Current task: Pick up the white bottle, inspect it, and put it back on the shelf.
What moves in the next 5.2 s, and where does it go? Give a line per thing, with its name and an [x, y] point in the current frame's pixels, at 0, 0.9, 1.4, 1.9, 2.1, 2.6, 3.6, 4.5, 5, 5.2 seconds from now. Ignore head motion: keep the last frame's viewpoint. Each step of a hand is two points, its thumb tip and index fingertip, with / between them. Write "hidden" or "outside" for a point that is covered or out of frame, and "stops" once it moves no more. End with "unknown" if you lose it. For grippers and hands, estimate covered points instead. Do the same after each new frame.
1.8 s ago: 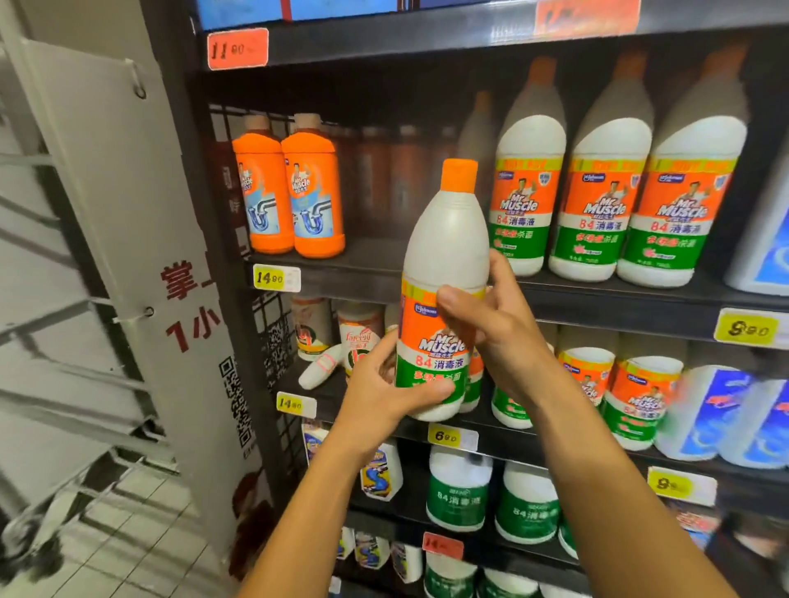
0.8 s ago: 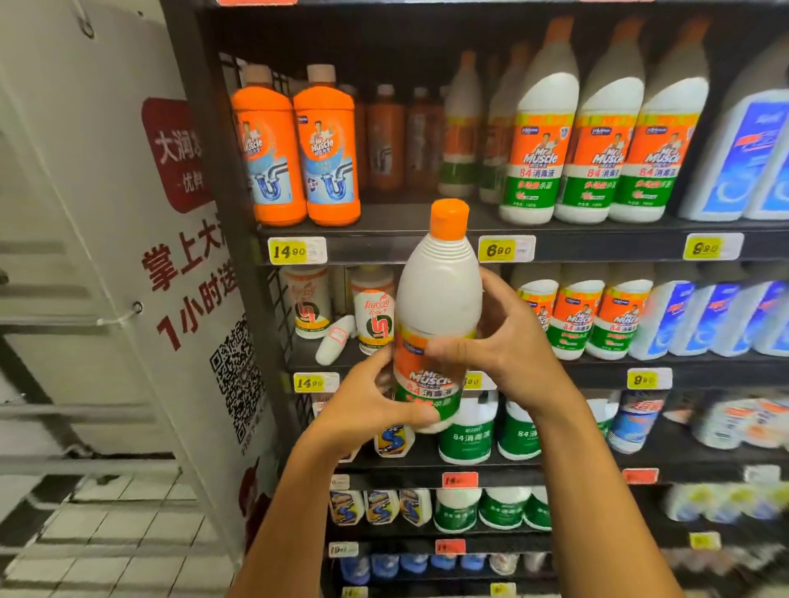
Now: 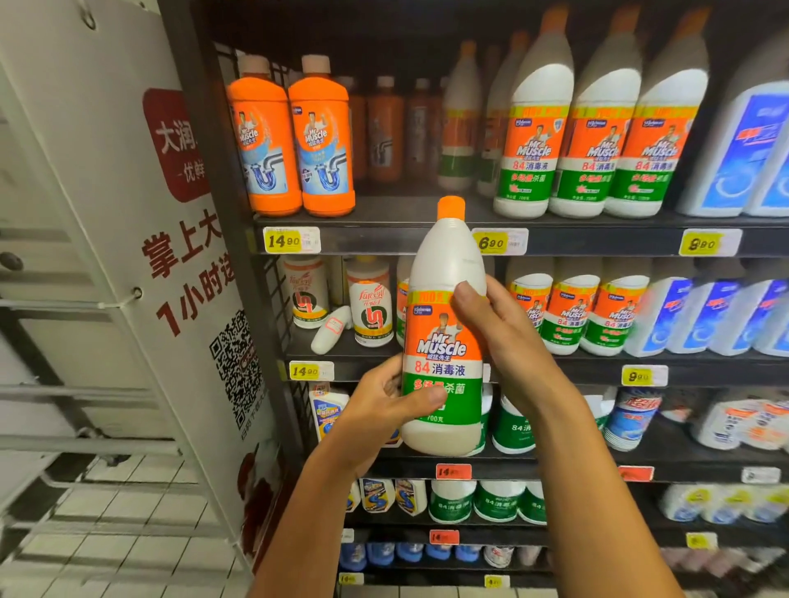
white Mr Muscle bottle with orange cap: [445, 330] [477, 327] [484, 298] [477, 289] [490, 283] [504, 272] [473, 269] [484, 240] [488, 221] [490, 202]
left hand: [444, 391]/[444, 361] [466, 300]/[491, 320] [479, 322]/[495, 321] [481, 343]/[474, 320] [493, 345]/[484, 312] [506, 374]/[507, 341] [493, 350]/[467, 312] [500, 321]/[474, 284] [491, 280]/[480, 258] [501, 252]/[484, 236]
right hand: [455, 290]/[447, 273] [474, 248]/[444, 282] [475, 244]/[462, 248] [480, 267]/[473, 229] [490, 269]/[482, 232] [528, 239]/[475, 222] [480, 239]/[462, 233] [476, 208]/[491, 181] [502, 196]/[495, 173] [497, 171]/[488, 162]

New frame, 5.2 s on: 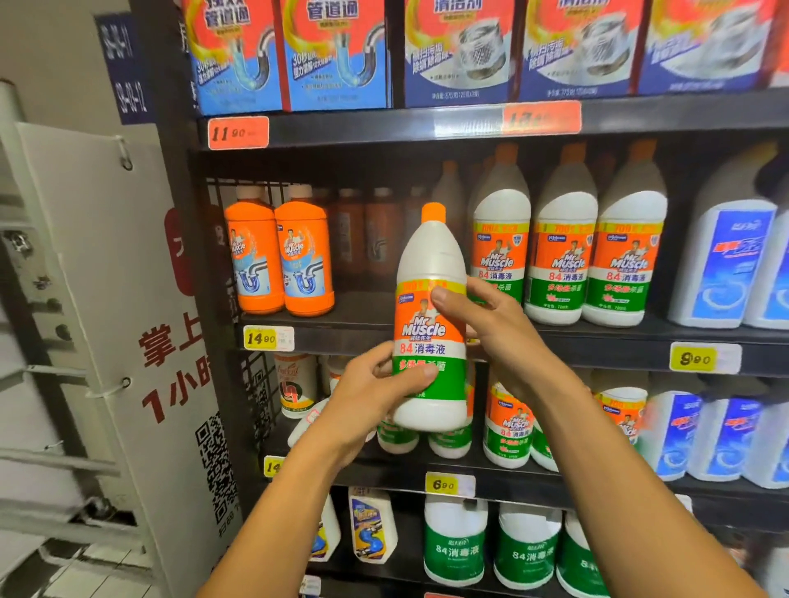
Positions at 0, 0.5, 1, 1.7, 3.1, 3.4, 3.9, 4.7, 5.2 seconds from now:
white Mr Muscle bottle with orange cap: [430, 321] [423, 261] [429, 243] [438, 242] stops
white Mr Muscle bottle with orange cap: [501, 234] [501, 234] [501, 234] [500, 233] [499, 265] [514, 328] [540, 456] [539, 471] [513, 460]
left hand: [438, 373]/[432, 350] [448, 297]/[421, 282] [447, 299]/[425, 264] [455, 299]/[431, 259] [511, 335]/[492, 293] [546, 412]/[518, 358] [597, 580]/[556, 474] [562, 510]/[555, 479] [532, 497]/[512, 460]
right hand: [433, 294]/[432, 281] [412, 235]/[430, 240] [405, 241]/[445, 223] [466, 235]/[487, 205] [477, 243]/[516, 216] [519, 316]/[535, 277] [564, 500]/[557, 413] [557, 440]/[530, 430] [541, 427]/[491, 434]

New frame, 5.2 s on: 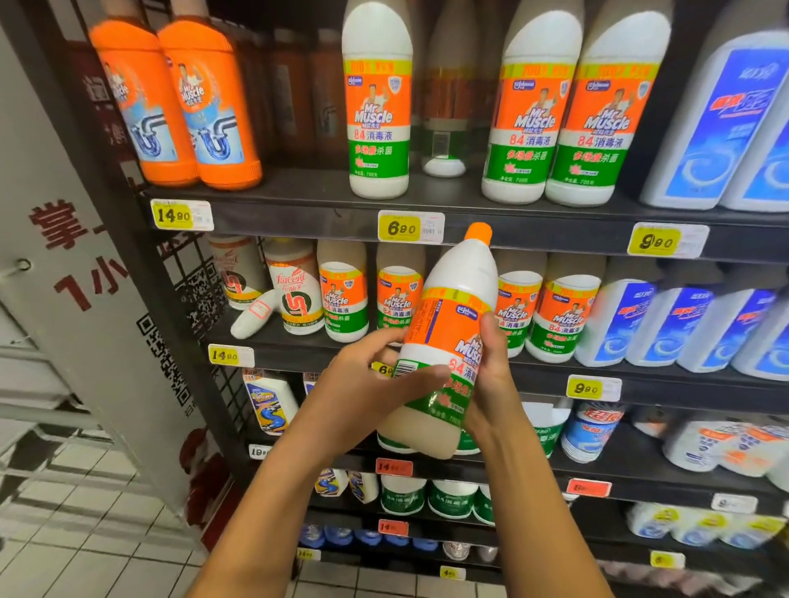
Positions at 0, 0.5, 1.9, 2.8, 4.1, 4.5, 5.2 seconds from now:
white Mr Muscle bottle with orange cap: [445, 343] [433, 315] [410, 287] [396, 293] [415, 281] [412, 274] [414, 267]
left hand: [444, 372]/[435, 339] [437, 383]/[434, 337] [375, 347]/[418, 327] [400, 366]/[392, 297] [395, 238]/[425, 290] [396, 264]/[420, 289] [445, 347]/[403, 294]
right hand: [472, 307]/[425, 317] [425, 314]/[448, 271] [394, 272]/[436, 225] [371, 338]/[386, 228] [415, 180]/[400, 213] [410, 176]/[401, 206] [405, 200]/[429, 182]

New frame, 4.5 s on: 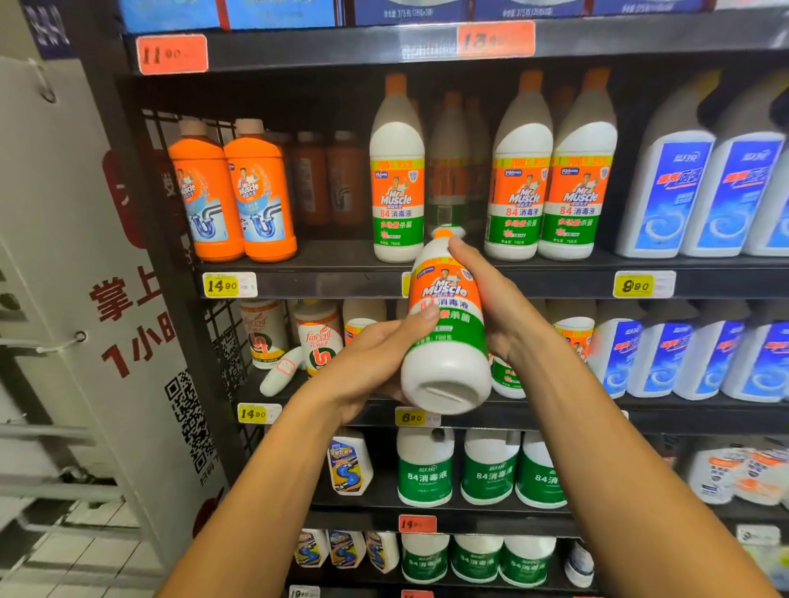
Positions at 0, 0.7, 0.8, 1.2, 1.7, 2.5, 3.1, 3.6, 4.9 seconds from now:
white Mr Muscle bottle with orange cap: [445, 323] [445, 318] [446, 315] [447, 320] [446, 316] [456, 284] [457, 288] [464, 198] [461, 173]
left hand: [440, 315]/[453, 335] [478, 383]/[434, 341] [474, 381]/[438, 331] [455, 394]/[448, 340] [464, 383]/[448, 334] [473, 363]/[457, 312] [475, 344]/[459, 305] [477, 228]/[465, 209] [466, 219]/[434, 171]
right hand: [438, 246]/[426, 268] [435, 265]/[452, 250] [442, 266]/[452, 245] [461, 260]/[442, 252] [458, 247]/[443, 250] [434, 223]/[453, 203] [456, 255]/[470, 222] [455, 146]/[465, 152] [448, 176]/[485, 129]

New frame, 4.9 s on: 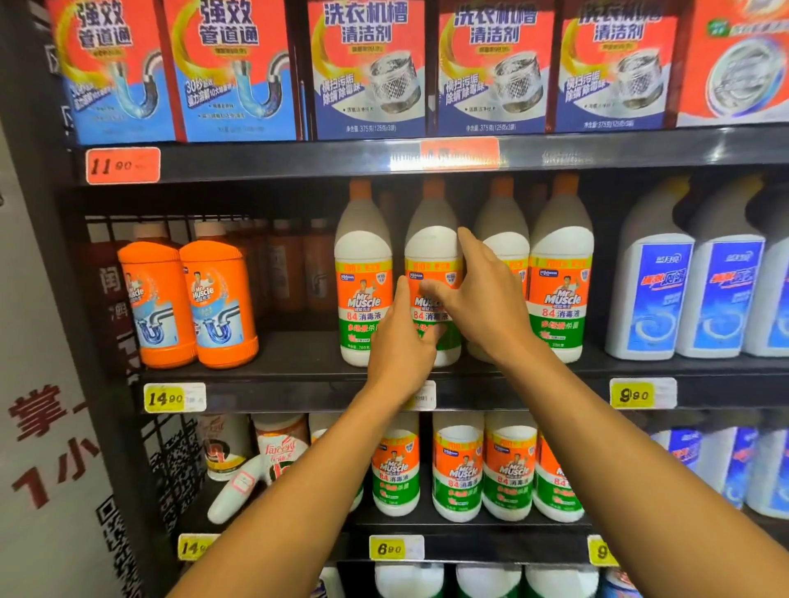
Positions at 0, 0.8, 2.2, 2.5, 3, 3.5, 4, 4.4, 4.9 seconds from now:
white Mr Muscle bottle with orange cap: [504, 247] [493, 279] [508, 280] [519, 319] [528, 452] [488, 502] [484, 536] [477, 514] [487, 537]
left hand: [441, 323]/[405, 271] [498, 344]/[468, 305] [537, 368]/[508, 310] [591, 442]/[550, 383] outside/[573, 531] outside/[514, 576] outside outside/[470, 595] outside
right hand: [420, 279]/[457, 231] [494, 227]/[524, 205] [530, 264]/[580, 180] [568, 267]/[587, 214] [594, 441]/[559, 412] [519, 498]/[503, 473] [511, 512]/[483, 493] [512, 513]/[469, 493] [522, 556]/[473, 527]

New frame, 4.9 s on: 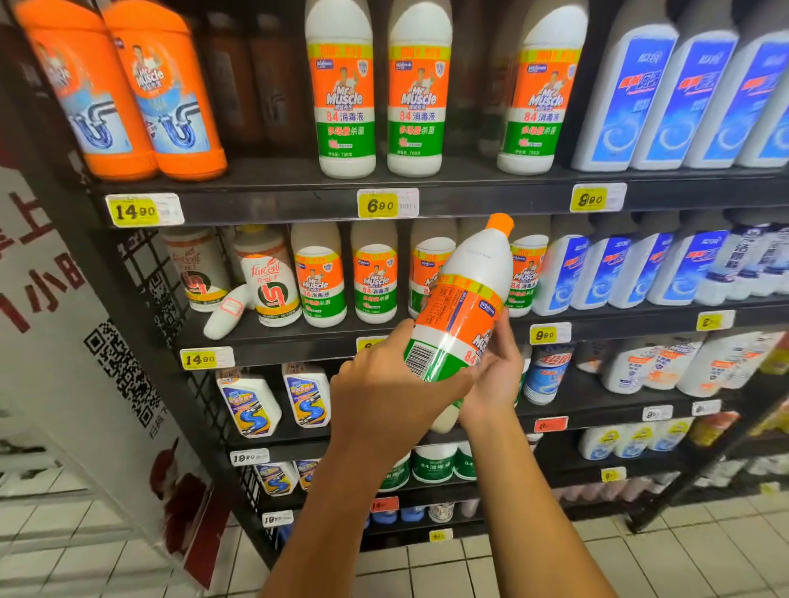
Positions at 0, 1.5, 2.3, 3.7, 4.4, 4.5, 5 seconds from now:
white Mr Muscle bottle with orange cap: [459, 318] [502, 291] [498, 294] [541, 281] [506, 258] [502, 250] [506, 224]
left hand: [479, 366]/[433, 334] [495, 361]/[476, 291] [498, 335]/[481, 286] [539, 337]/[533, 312] [499, 228]/[526, 271] [495, 215]/[528, 264] [538, 273]/[510, 255]
right hand: [494, 309]/[455, 296] [513, 342]/[510, 248] [503, 348]/[513, 245] [540, 198]/[527, 198] [506, 167]/[478, 208] [508, 156]/[481, 201] [517, 153]/[495, 138]

